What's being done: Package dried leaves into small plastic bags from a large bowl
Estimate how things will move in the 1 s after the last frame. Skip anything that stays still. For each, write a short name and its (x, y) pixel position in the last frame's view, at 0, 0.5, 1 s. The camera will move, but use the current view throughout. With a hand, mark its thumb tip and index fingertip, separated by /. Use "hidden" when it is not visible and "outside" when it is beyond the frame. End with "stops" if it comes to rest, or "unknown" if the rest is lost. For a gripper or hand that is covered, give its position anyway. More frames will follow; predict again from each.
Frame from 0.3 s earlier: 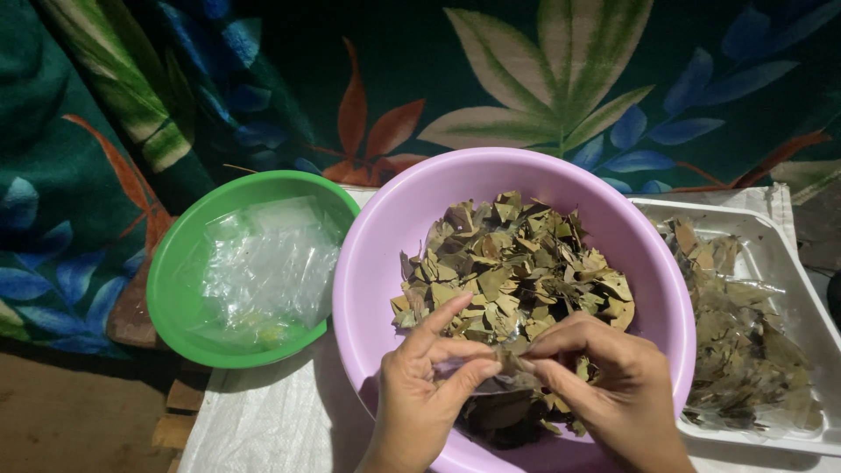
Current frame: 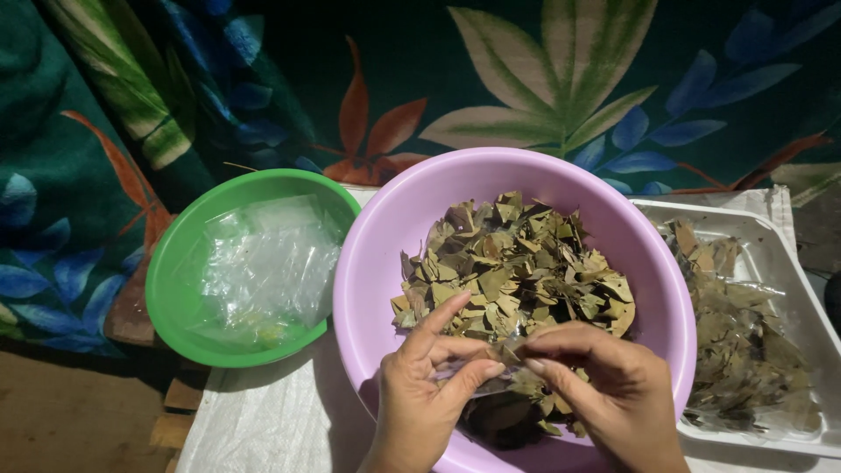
left hand: (499, 368)/(464, 294) (505, 375)/(466, 301) (450, 337)/(476, 316)
right hand: (535, 368)/(527, 349) (505, 374)/(504, 360) (555, 340)/(553, 325)

